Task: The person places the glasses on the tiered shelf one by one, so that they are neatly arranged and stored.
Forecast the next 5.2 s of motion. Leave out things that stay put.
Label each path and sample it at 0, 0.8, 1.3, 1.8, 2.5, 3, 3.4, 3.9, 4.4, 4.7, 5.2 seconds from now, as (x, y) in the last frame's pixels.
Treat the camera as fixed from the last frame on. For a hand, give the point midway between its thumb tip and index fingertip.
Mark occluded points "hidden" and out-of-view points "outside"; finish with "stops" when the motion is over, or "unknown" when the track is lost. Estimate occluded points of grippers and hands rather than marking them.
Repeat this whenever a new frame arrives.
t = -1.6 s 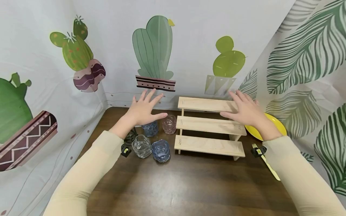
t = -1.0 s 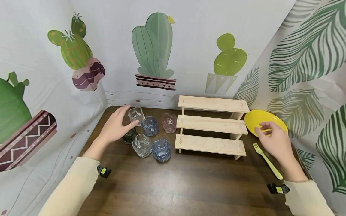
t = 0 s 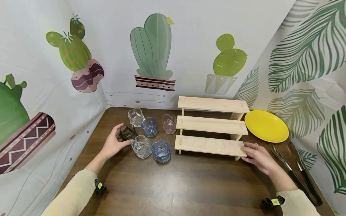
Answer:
smoky dark gray glass: (128, 134) (128, 133) (126, 133) (126, 119) (160, 107) (191, 101) (214, 99) (231, 98) stops
left hand: (128, 132) (128, 134) (124, 130) (125, 118) (161, 105) (192, 99) (216, 97) (233, 96) (234, 94) (232, 92) (202, 96)

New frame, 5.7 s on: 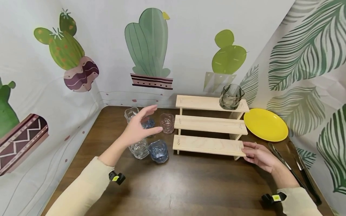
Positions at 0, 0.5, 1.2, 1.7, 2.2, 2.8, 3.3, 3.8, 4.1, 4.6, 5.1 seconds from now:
clear glass: (139, 149) (139, 149) (138, 147) (138, 147) (137, 146) (138, 132) (153, 122) (177, 106) (189, 101) (197, 95) (197, 95)
left hand: (159, 117) (140, 140) (140, 145) (140, 146) (139, 143) (138, 130) (154, 120) (179, 103) (191, 98) (199, 92) (199, 90)

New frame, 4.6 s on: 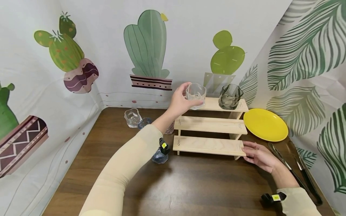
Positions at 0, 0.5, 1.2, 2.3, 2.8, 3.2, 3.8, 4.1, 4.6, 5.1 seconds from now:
blue glass: (160, 156) (160, 156) (160, 156) (160, 156) (160, 156) (158, 153) (158, 153) (158, 152) (166, 147) (187, 135)
left hand: (198, 92) (198, 91) (192, 89) (159, 144) (160, 152) (160, 152) (160, 153) (160, 152) (168, 147) (190, 135)

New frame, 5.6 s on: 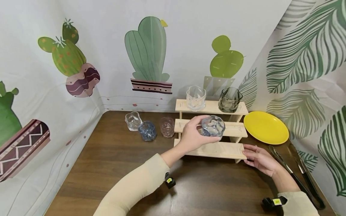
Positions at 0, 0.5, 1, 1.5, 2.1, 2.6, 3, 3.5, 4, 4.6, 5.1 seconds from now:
blue glass: (213, 127) (228, 124) stops
left hand: (216, 128) (232, 123) (233, 122) (232, 121) (214, 121) (171, 121) (149, 123) (147, 125) (148, 129) (147, 129) (147, 126)

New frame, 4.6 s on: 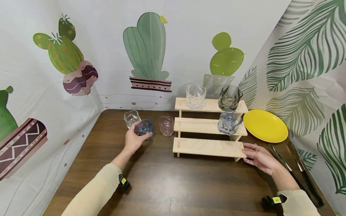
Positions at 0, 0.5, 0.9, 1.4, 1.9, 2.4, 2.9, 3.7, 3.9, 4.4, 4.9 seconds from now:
blue glass: (145, 129) (143, 126) (154, 124) (175, 121) (189, 121) (193, 120) stops
left hand: (146, 128) (146, 125) (156, 124) (178, 120) (192, 120) (196, 118) (193, 117) (164, 118) (166, 121) (167, 123) (168, 124)

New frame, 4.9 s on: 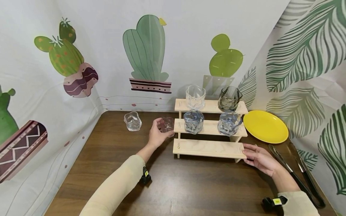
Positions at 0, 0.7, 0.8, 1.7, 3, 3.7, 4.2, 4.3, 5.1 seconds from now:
pink glass: (165, 126) (165, 126) (165, 126) (155, 132) (218, 148) (226, 145) stops
left hand: (168, 125) (168, 125) (168, 124) (157, 131) (222, 150) (230, 146) (230, 145) (229, 145) (182, 151)

